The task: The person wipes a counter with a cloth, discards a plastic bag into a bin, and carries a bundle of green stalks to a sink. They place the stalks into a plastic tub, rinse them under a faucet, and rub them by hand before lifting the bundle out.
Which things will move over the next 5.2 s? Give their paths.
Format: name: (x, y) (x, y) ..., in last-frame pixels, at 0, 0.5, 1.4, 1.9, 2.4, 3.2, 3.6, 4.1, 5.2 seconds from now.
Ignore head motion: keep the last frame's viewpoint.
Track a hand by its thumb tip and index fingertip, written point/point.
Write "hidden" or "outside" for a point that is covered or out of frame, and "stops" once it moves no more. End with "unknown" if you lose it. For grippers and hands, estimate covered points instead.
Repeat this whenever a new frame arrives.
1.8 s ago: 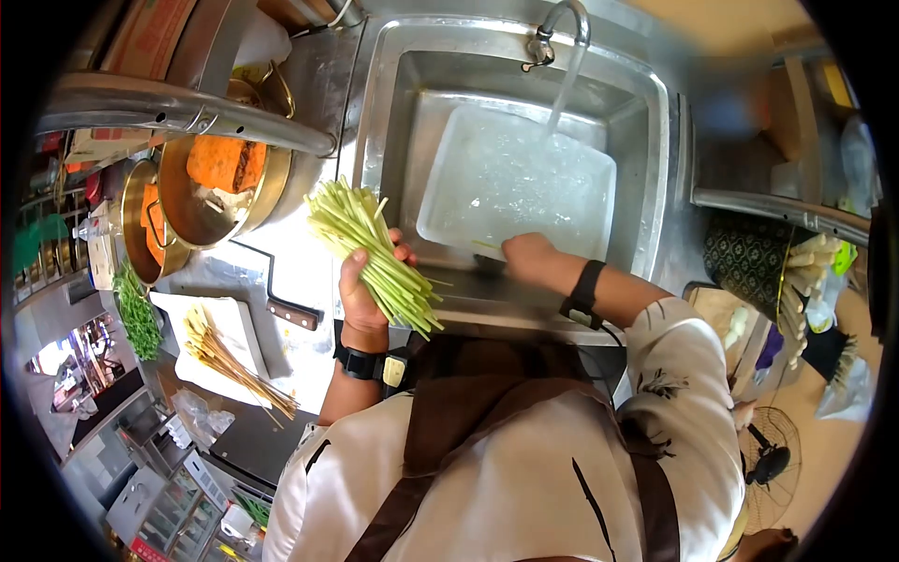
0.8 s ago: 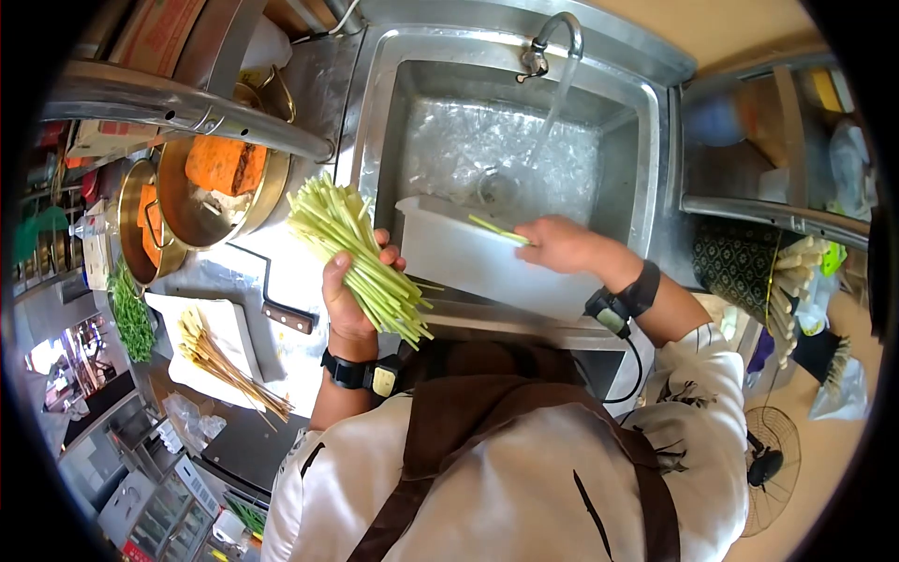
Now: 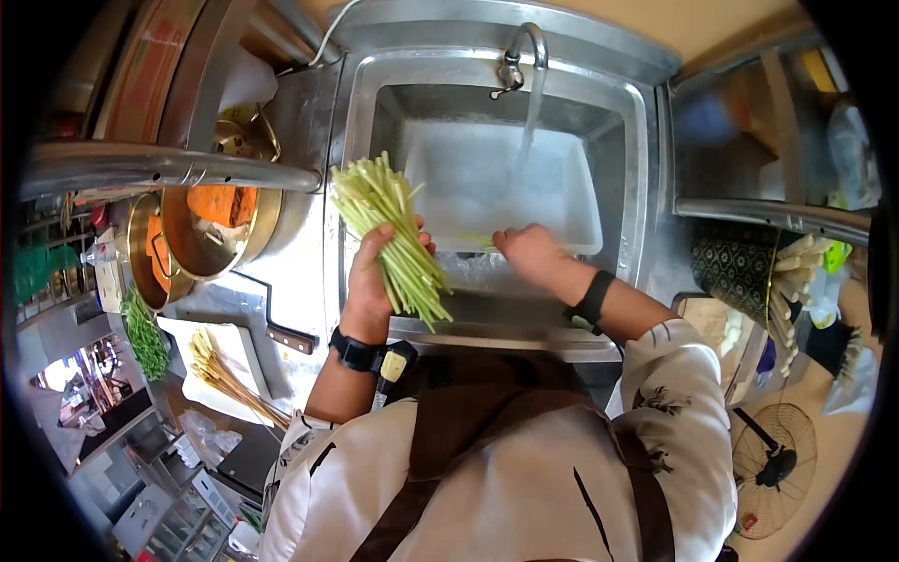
bundle of pale green stalks: (392, 239) (468, 197) (502, 190) (502, 190) (502, 190) (508, 189) (497, 188) (481, 184) (477, 183)
left hand: (388, 220)/(418, 217) (484, 187)/(487, 188) (486, 227)/(477, 208) (480, 250)/(472, 226) (465, 267)/(464, 237) (464, 269)/(460, 244) (458, 266)/(457, 240) (476, 234)/(467, 206) (494, 176)/(486, 176)
right hand: (513, 244)/(507, 238) (512, 243)/(508, 239) (521, 241)/(518, 233) (546, 224)/(563, 203) (559, 277)/(566, 262) (499, 233)/(509, 237) (537, 187)/(544, 170) (506, 192)/(515, 168) (480, 190)/(494, 166)

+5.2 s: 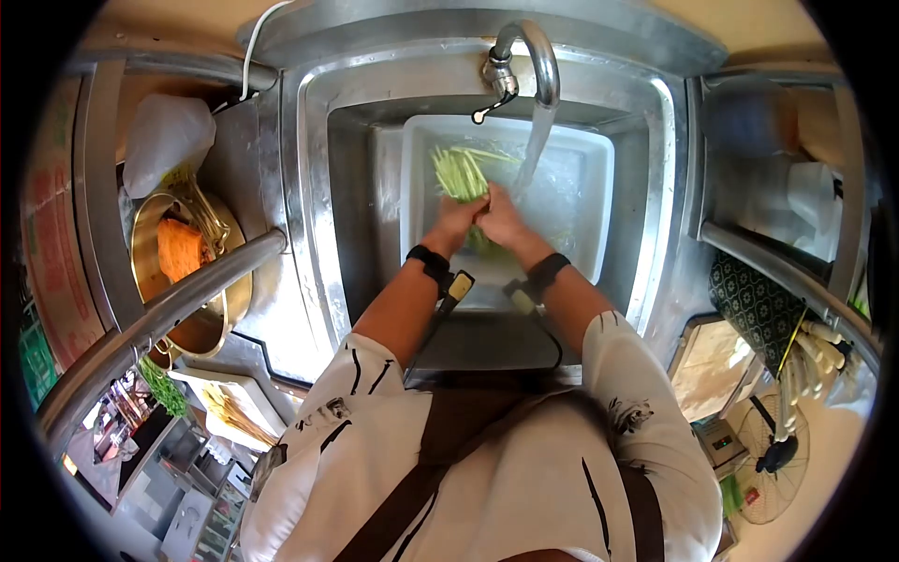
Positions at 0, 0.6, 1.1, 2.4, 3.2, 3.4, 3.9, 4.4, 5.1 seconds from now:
bundle of pale green stalks: (469, 194) (490, 201) (492, 217) (483, 203) (490, 202) (494, 202) (493, 212) stops
left hand: (488, 195)/(479, 190) (466, 203)/(453, 197) (454, 229)/(440, 216) (475, 193)/(452, 185) (471, 204)/(458, 196) (469, 200)/(448, 182) (472, 179)/(465, 165) (494, 177)/(492, 174) (470, 191)/(467, 187)
right hand: (472, 208)/(488, 176) (536, 197)/(553, 182) (551, 131)/(536, 106) (504, 202)/(542, 180) (510, 193)/(516, 183) (508, 171)/(523, 154) (506, 177)/(509, 168) (504, 190)/(504, 182) (511, 200)/(510, 205)

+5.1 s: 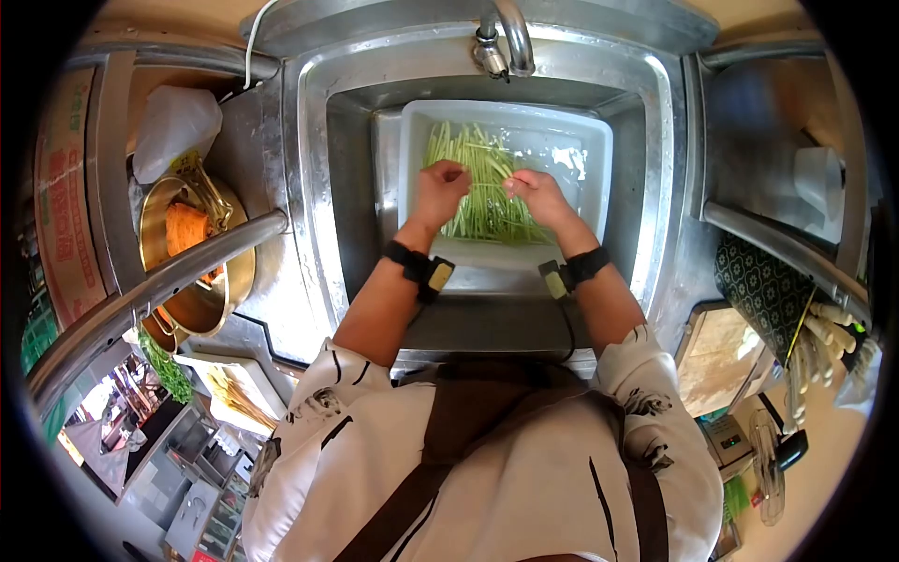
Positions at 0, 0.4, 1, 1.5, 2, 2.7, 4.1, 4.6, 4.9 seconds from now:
bundle of pale green stalks: (480, 185) (480, 185) (468, 179) (486, 169) (471, 175) (491, 177) (496, 188) (500, 188) (504, 185)
left hand: (466, 170)/(464, 167) (403, 159)/(379, 142) (475, 170)/(467, 169) (458, 172)/(439, 168) (476, 171)/(474, 164) (482, 162)/(472, 165) (444, 235)/(451, 233) (441, 199)/(436, 195) (464, 167)/(427, 145)
right hand: (508, 179)/(508, 185) (533, 172)/(553, 157) (470, 185)/(481, 175) (531, 165)/(559, 148) (477, 183)/(481, 169) (494, 164)/(517, 152) (541, 244)/(563, 208) (556, 217)/(575, 195) (553, 169)/(575, 158)

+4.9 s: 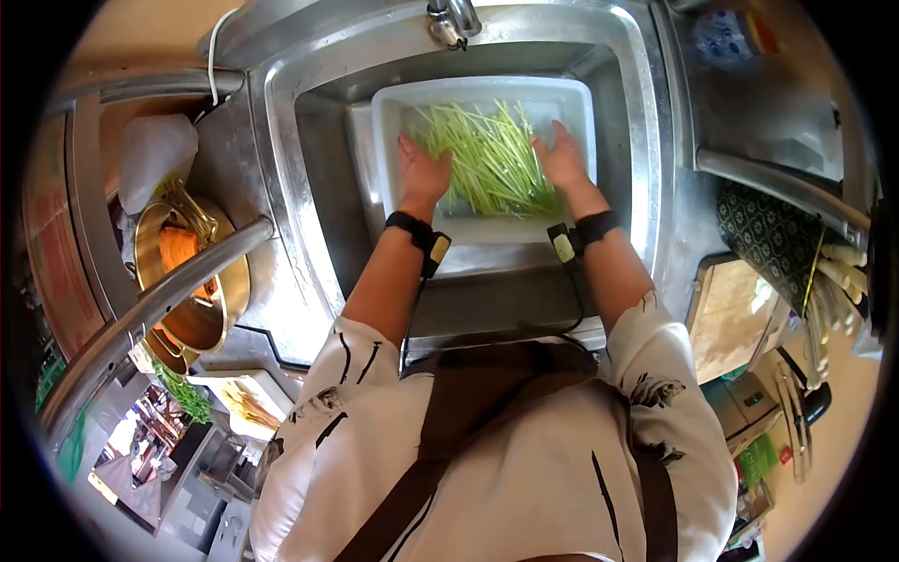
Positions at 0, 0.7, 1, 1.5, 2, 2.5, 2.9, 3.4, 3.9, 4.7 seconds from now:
bundle of pale green stalks: (486, 159) (460, 155) (475, 157) (472, 158) (473, 163) (486, 163) (486, 161) (481, 164) (472, 166) (478, 159)
left hand: (443, 146)/(403, 130) (463, 150)/(450, 139) (443, 171)/(426, 171) (454, 215)/(456, 209) (418, 154)/(415, 141) (429, 147)/(425, 134) (445, 156)/(439, 143) (447, 153)/(448, 140) (447, 207)/(472, 178) (417, 264)/(427, 214)
right hand: (533, 136)/(556, 122) (490, 127)/(470, 145) (529, 160)/(540, 148) (538, 207)/(538, 208) (559, 240)/(572, 230) (563, 228)/(580, 228) (527, 174)/(541, 181) (504, 129)/(516, 136) (491, 125)/(495, 131) (432, 141)/(437, 134)

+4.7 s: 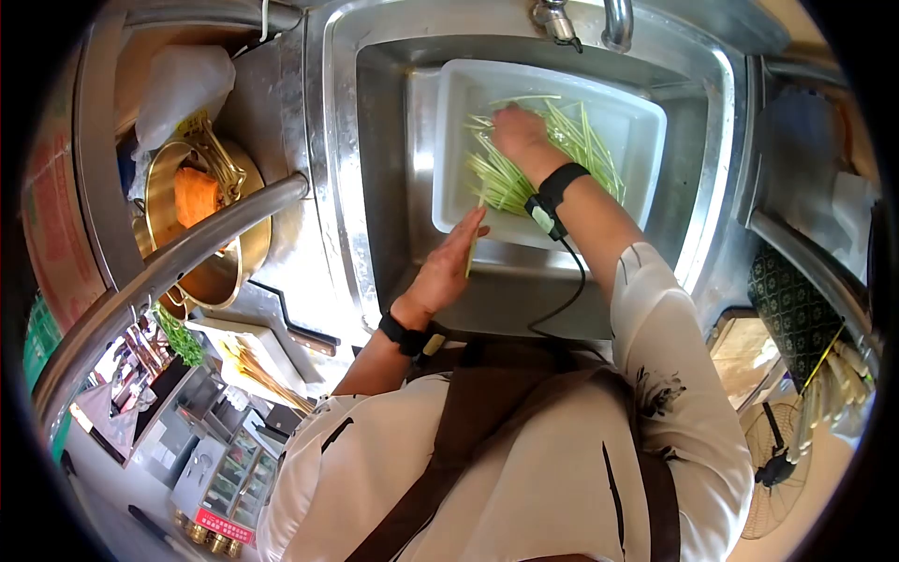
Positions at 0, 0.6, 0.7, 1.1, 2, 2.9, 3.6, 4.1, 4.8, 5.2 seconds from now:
bundle of pale green stalks: (541, 157) (520, 172) (520, 172) (545, 165) (516, 161) (490, 204) (443, 235) (425, 232) (414, 236) (404, 241)
small bunch of green stalk scraps: hidden hidden hidden hidden hidden (580, 176) (601, 160) (588, 107) (558, 117) (542, 137)
left hand: (462, 256)/(485, 207) (472, 227)/(471, 199) (480, 221)/(481, 202) (505, 209)/(500, 200) (552, 169)/(540, 151) (492, 175)/(510, 161) (438, 214)/(466, 180) (413, 219)/(440, 183) (403, 224)/(432, 187) (391, 233)/(420, 193)
right hand: (496, 126)/(502, 119) (531, 98)/(529, 96) (536, 100)/(533, 98) (610, 127)/(614, 122) (561, 141)/(520, 146) (592, 187)/(608, 178) (587, 156)/(583, 165) (571, 114)/(572, 120) (534, 114)/(532, 121) (537, 150)/(546, 155)

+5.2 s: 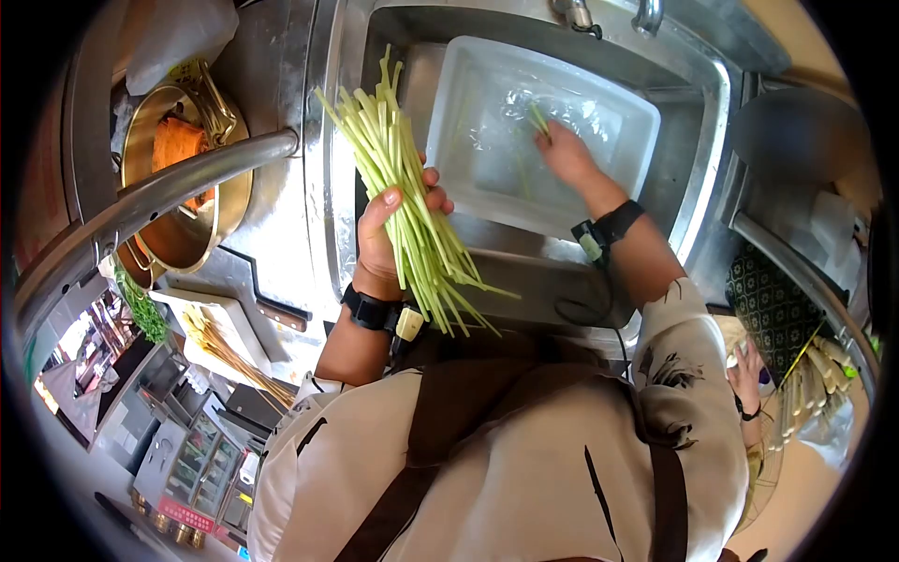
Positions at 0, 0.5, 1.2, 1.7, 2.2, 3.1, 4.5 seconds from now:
bundle of pale green stalks: (402, 200) (397, 214) (382, 253) (355, 301) (348, 325) (345, 338) (537, 129)
white translucent plastic tub: (541, 138) (541, 138) (541, 135) (534, 143) (530, 179) (501, 229) (562, 158)
small bunch of green stalk scraps: (539, 121) (521, 124) (517, 187) (492, 215) (513, 243) (556, 202) (618, 263)
left hand: (393, 187)/(423, 153) (386, 203)/(417, 167) (393, 261)/(409, 221) (362, 310)/(376, 269) (320, 305)/(347, 279) (320, 319)/(341, 295) (558, 120)/(555, 120)
right hand: (533, 133)/(540, 139) (488, 136)/(479, 129) (523, 188)/(529, 184) (506, 226)/(517, 212) (536, 236)/(537, 227) (552, 239)/(567, 223) (613, 265)/(622, 248)

